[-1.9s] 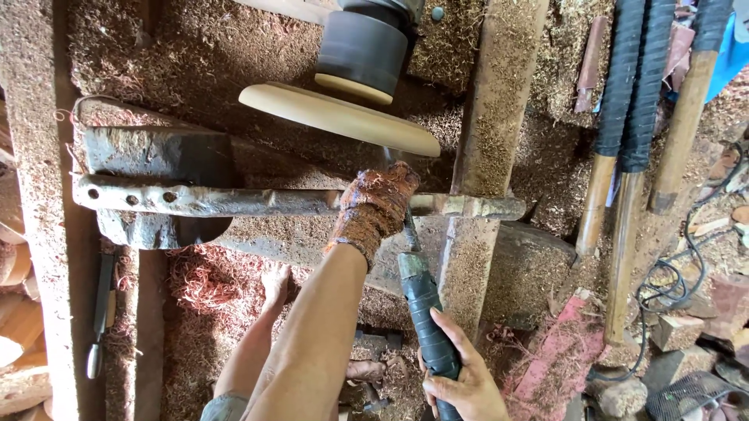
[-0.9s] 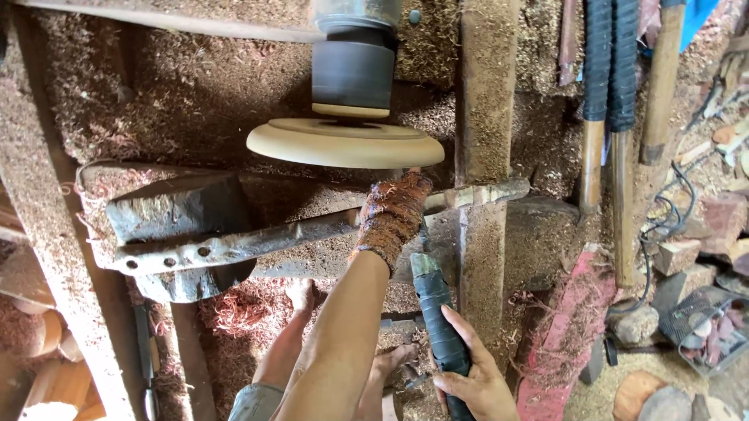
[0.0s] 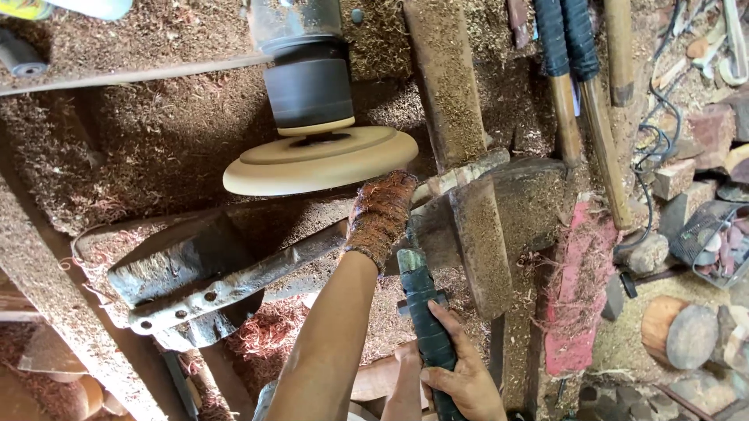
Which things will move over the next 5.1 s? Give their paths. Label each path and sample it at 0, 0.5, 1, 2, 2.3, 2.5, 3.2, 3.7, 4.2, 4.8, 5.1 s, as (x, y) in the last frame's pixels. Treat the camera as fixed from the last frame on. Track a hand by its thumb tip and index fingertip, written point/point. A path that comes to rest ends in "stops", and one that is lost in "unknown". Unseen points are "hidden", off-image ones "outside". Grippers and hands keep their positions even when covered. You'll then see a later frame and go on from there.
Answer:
turning chisel with dark tape-wrapped handle: (417, 278) (420, 278) (436, 272) (451, 260) (450, 261) (447, 264) (433, 273) (423, 274) (415, 275) (410, 275) (422, 298)
left hand: (398, 215)/(404, 195) (424, 232)/(410, 201) (397, 199)/(410, 190) (396, 212)/(404, 190) (396, 212)/(402, 191) (398, 217)/(403, 188) (392, 203)/(405, 190) (417, 245)/(405, 204) (402, 200)/(406, 195) (411, 189)/(410, 185) (390, 243)/(402, 207)
right hand: (420, 367)/(430, 306) (429, 367)/(434, 307) (464, 360)/(457, 297) (496, 335)/(476, 280) (496, 337)/(476, 280) (491, 341)/(473, 284) (459, 362)/(454, 296) (437, 366)/(443, 300) (423, 365)/(433, 305) (407, 366)/(427, 301) (429, 406)/(444, 328)

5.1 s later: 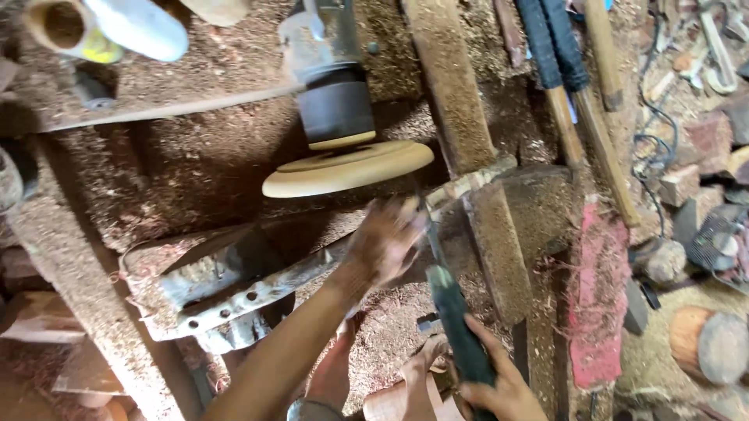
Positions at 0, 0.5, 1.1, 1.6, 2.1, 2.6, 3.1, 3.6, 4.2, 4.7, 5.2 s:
turning chisel with dark tape-wrapped handle: (445, 290) (471, 322) (457, 320) (453, 286) (446, 277) (433, 283) (422, 287) (416, 290) (425, 287) (433, 280) (420, 283)
left hand: (411, 242)/(422, 206) (327, 200)/(322, 179) (365, 262)/(345, 237) (384, 215)/(406, 198) (385, 219)/(392, 200) (380, 205)/(384, 198) (377, 199)/(388, 187) (386, 203)/(389, 182) (381, 196)/(372, 197) (385, 215)/(386, 195) (371, 200)/(382, 186)
right hand: (459, 388)/(467, 319) (494, 419)/(495, 348) (499, 418)/(492, 328) (497, 371)/(480, 295) (493, 354)/(475, 284) (467, 361)/(460, 294) (448, 372)/(448, 306) (433, 374)/(439, 312) (454, 368)/(448, 308) (470, 362)/(458, 299) (447, 365)/(445, 302)

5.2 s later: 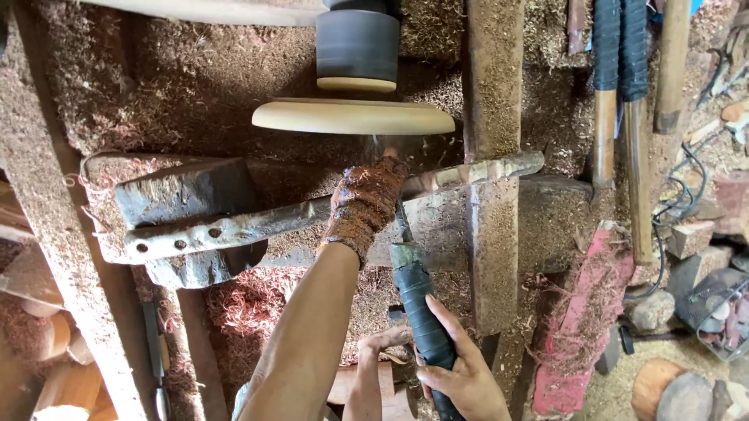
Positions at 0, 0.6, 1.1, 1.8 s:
turning chisel with dark tape-wrapped handle: (410, 271) (396, 275) (449, 269) (454, 258)
right hand: (416, 370)/(431, 299) (391, 369)/(413, 307) (477, 376)/(480, 284) (495, 352)/(485, 272)

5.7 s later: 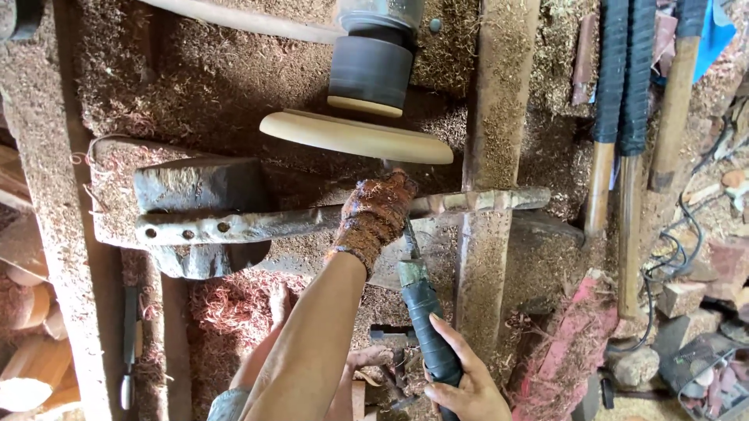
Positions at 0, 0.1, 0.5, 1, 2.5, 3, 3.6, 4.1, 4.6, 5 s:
turning chisel with dark tape-wrapped handle: (418, 288) (421, 286) (430, 283) (430, 283) (412, 287) (426, 286) (429, 286) (428, 287) (414, 284) (402, 282)
left hand: (392, 187)/(393, 180) (404, 201)/(400, 200) (400, 206)/(405, 191) (400, 205)/(406, 189) (391, 177)/(402, 167) (397, 194)/(394, 178) (381, 174)/(377, 168) (400, 195)/(389, 181) (403, 170)/(383, 176) (399, 173)/(398, 173)
right hand: (427, 384)/(434, 320) (435, 387)/(439, 318) (453, 384)/(451, 313) (452, 382)/(452, 314) (414, 382)/(429, 321) (443, 381)/(445, 317) (451, 381)/(452, 315) (445, 384)/(449, 317) (417, 386)/(434, 317) (392, 384)/(420, 321)

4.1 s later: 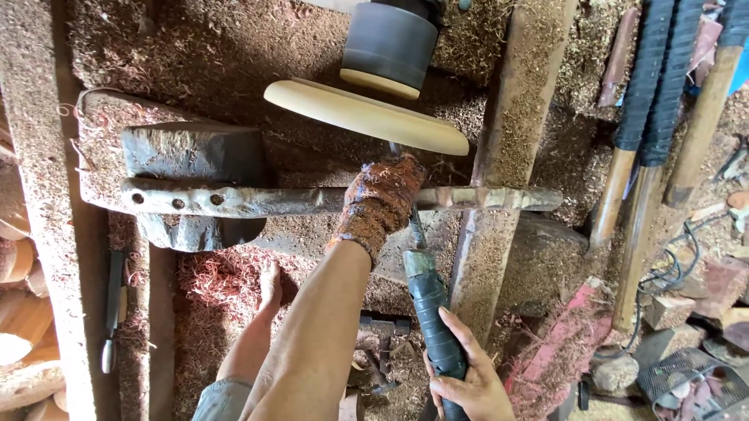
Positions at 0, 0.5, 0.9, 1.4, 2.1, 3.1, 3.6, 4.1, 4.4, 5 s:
turning chisel with dark tape-wrapped handle: (424, 278) (411, 275) (398, 272) (408, 277) (427, 275) (426, 275) (417, 276) (403, 275) (397, 274) (386, 275)
left hand: (404, 179)/(393, 164) (411, 152)/(389, 158) (405, 156)/(405, 156) (414, 189)/(418, 183) (404, 196)/(415, 176) (403, 200)/(417, 178) (405, 188)/(418, 176) (403, 183)/(410, 187) (410, 185)/(422, 184) (413, 184)/(435, 180)
right hand: (432, 380)/(442, 311) (404, 380)/(428, 311) (379, 377)/(413, 313) (395, 378)/(419, 314) (439, 377)/(444, 308) (439, 374)/(444, 309) (420, 378)/(436, 311) (389, 373)/(418, 308) (373, 369)/(409, 308) (343, 362)/(392, 304)

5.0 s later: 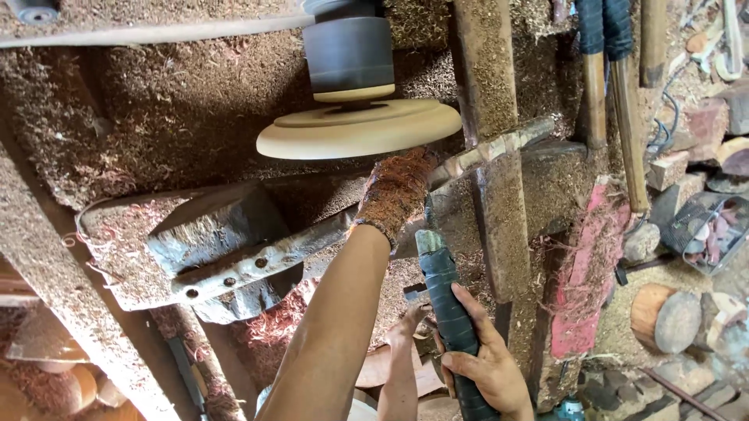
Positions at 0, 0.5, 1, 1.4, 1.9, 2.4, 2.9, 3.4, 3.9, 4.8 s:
turning chisel with dark tape-wrapped handle: (437, 263) (433, 266) (445, 264) (454, 256) (455, 256) (442, 263) (433, 266) (433, 267) (455, 259) (470, 243)
left hand: (420, 171)/(437, 158) (424, 171)/(435, 159) (417, 172)/(431, 163) (414, 182)/(419, 177) (412, 188)/(429, 160) (427, 167)/(431, 159) (425, 171)/(429, 167) (430, 166)/(430, 163) (427, 165)/(427, 167) (392, 196)/(392, 195)
right hand: (441, 355)/(456, 287) (428, 356)/(449, 289) (457, 355)/(464, 289) (482, 347)/(478, 282) (485, 346)/(480, 280) (460, 350)/(463, 287) (435, 357)/(451, 291) (435, 356)/(449, 291) (479, 348)/(476, 282) (527, 325)/(504, 264)

